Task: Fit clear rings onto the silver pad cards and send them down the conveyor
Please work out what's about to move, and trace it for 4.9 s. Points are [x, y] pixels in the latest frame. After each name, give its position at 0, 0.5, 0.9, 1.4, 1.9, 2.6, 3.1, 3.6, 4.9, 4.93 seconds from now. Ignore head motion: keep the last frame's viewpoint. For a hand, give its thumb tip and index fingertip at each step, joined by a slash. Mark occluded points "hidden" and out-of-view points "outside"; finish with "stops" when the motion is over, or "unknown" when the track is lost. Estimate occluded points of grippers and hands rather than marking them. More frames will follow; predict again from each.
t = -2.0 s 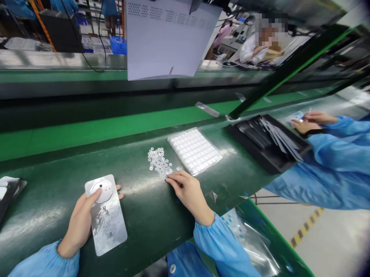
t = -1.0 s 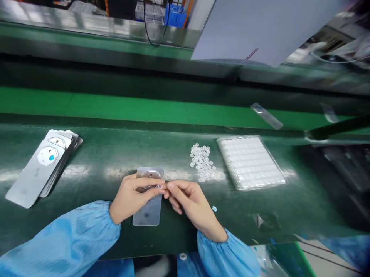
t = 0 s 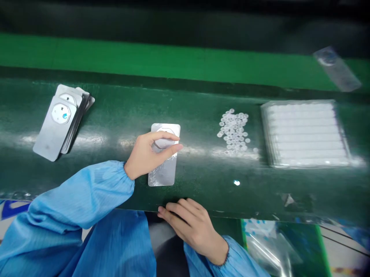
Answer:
silver pad card: [164, 158] [164, 158] [164, 158] [164, 158] [169, 164] [170, 164] [158, 161] [162, 59] [152, 49] [152, 49]
silver pad card: [55, 129] [55, 129] [55, 129] [55, 129] [55, 129] [55, 129] [55, 129] [49, 139] [165, 153] [164, 153]
small clear ring: [173, 177] [183, 151] [185, 155] [182, 154] [178, 146] [175, 144] hidden hidden hidden hidden
small blue protective film: [65, 117] [65, 117] [65, 117] [65, 117] [65, 117] [65, 117] [65, 117] [59, 128] hidden hidden
left hand: [181, 147]/[179, 142] [185, 158]/[186, 148] [185, 161]/[192, 154] [182, 159]/[185, 152] [178, 156]/[184, 138] [177, 150]/[163, 111] [174, 139]/[165, 115] [52, 138]/[40, 131] [179, 133]/[177, 134] [179, 134]/[176, 137]
right hand: [164, 214]/[158, 211] [192, 155]/[184, 157] [190, 155]/[181, 157] [183, 156]/[180, 162] [180, 150]/[177, 153] [174, 146]/[181, 155] [162, 163]/[171, 171] [158, 58]/[167, 64] [177, 151]/[174, 158] [181, 149]/[177, 153]

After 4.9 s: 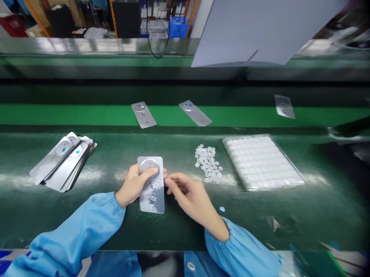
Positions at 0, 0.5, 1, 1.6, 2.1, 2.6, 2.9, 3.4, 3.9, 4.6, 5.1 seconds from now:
silver pad card: [151, 185] [152, 191] [152, 192] [151, 193] [152, 193] [151, 194] [152, 195] [149, 194] [149, 195] [149, 192] [155, 189]
small blue protective film: hidden hidden hidden hidden [162, 176] [162, 177] [163, 178] [164, 179] [164, 179] [221, 207] [221, 207]
left hand: [161, 169]/[162, 171] [156, 171]/[160, 179] unknown
right hand: [165, 180]/[164, 184] [164, 176]/[159, 173] [166, 179]/[159, 178] [164, 175]/[159, 175] [173, 179]/[167, 177] [164, 177]/[161, 175] [164, 178]/[160, 176] [165, 178]/[160, 177] [163, 178]/[160, 177] [241, 204]/[241, 205] [260, 199]/[250, 194]

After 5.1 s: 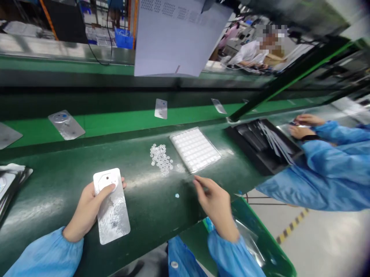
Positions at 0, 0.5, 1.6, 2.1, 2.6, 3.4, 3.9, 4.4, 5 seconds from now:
silver pad card: [112, 205] [113, 204] [122, 200] [122, 200] [122, 200] [122, 200] [122, 200] [123, 211] [123, 213]
silver pad card: [66, 125] [66, 125] [36, 127] [41, 152] [46, 179] stops
small clear ring: hidden hidden [164, 203] [168, 199] [162, 191] [132, 197] stops
left hand: [117, 183]/[118, 177] [118, 184]/[107, 166] [53, 126]/[33, 120] unknown
right hand: [197, 182]/[193, 179] [174, 168]/[179, 171] [165, 203]/[162, 204] [169, 202]/[165, 201] [163, 191]/[159, 200] [129, 200]/[131, 206] [129, 198]/[131, 202] [132, 195]/[134, 202] [131, 193]/[134, 202]

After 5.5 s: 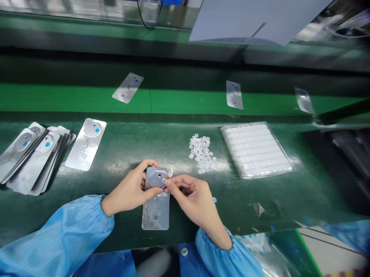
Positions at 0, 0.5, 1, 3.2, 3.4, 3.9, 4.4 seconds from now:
silver pad card: [157, 199] [157, 194] [158, 194] [106, 16] stops
silver pad card: [128, 88] [128, 88] [128, 88] [47, 65] [46, 70] [136, 171] [137, 180]
left hand: [163, 191]/[159, 171] [164, 184]/[157, 165] [165, 181]/[159, 185] [64, 43]/[73, 46] [79, 65]/[84, 70] [143, 153]/[141, 149] [149, 160]/[145, 166]
right hand: [165, 181]/[165, 188] [163, 177]/[163, 177] [162, 181]/[164, 184] [118, 132]/[125, 136] [129, 159]/[130, 157] [140, 178]/[147, 185] [153, 165]/[142, 157]

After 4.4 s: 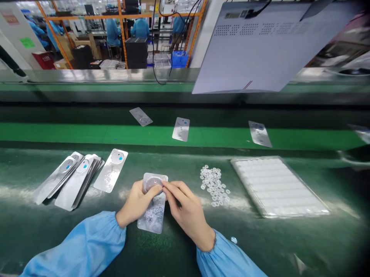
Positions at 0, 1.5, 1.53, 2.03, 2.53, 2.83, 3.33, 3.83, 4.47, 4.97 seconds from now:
silver pad card: [153, 204] [155, 208] [155, 207] [152, 206] [160, 216] [165, 223] [165, 223] [165, 223] [165, 220] [157, 192]
small clear ring: hidden hidden hidden [201, 228] [187, 218] [178, 211] [175, 212] [170, 203] [168, 200] hidden
left hand: [164, 185]/[160, 192] [159, 181]/[161, 186] [159, 181]/[160, 186] [156, 180]/[159, 183] unknown
right hand: [168, 191]/[158, 182] outside outside [205, 246]/[200, 229] [194, 253]/[194, 265] [176, 209]/[180, 221] [175, 211]/[175, 218] [172, 205]/[171, 211] [167, 200]/[175, 205] [179, 198]/[170, 205]

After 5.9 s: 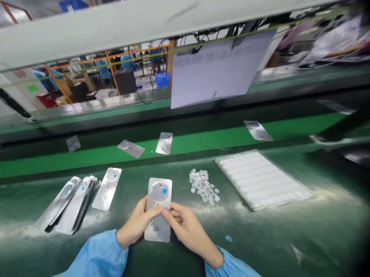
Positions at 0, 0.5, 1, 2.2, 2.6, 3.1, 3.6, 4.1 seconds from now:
silver pad card: [158, 209] [153, 220] [153, 223] [158, 226] [156, 227] [159, 224] [165, 237] [165, 237]
small clear ring: hidden hidden hidden [208, 210] [207, 219] [191, 218] [175, 218] [170, 218]
left hand: [162, 201]/[161, 194] [162, 203]/[163, 191] [159, 203]/[165, 197] [154, 196]/[162, 193] [153, 197]/[161, 192] [156, 198]/[145, 182] [175, 227]/[174, 214] [172, 223]/[173, 218]
right hand: [162, 213]/[162, 218] [162, 221]/[164, 229] [166, 208]/[160, 203] outside [210, 233]/[203, 222] outside [175, 214]/[178, 228] [172, 218]/[175, 227]

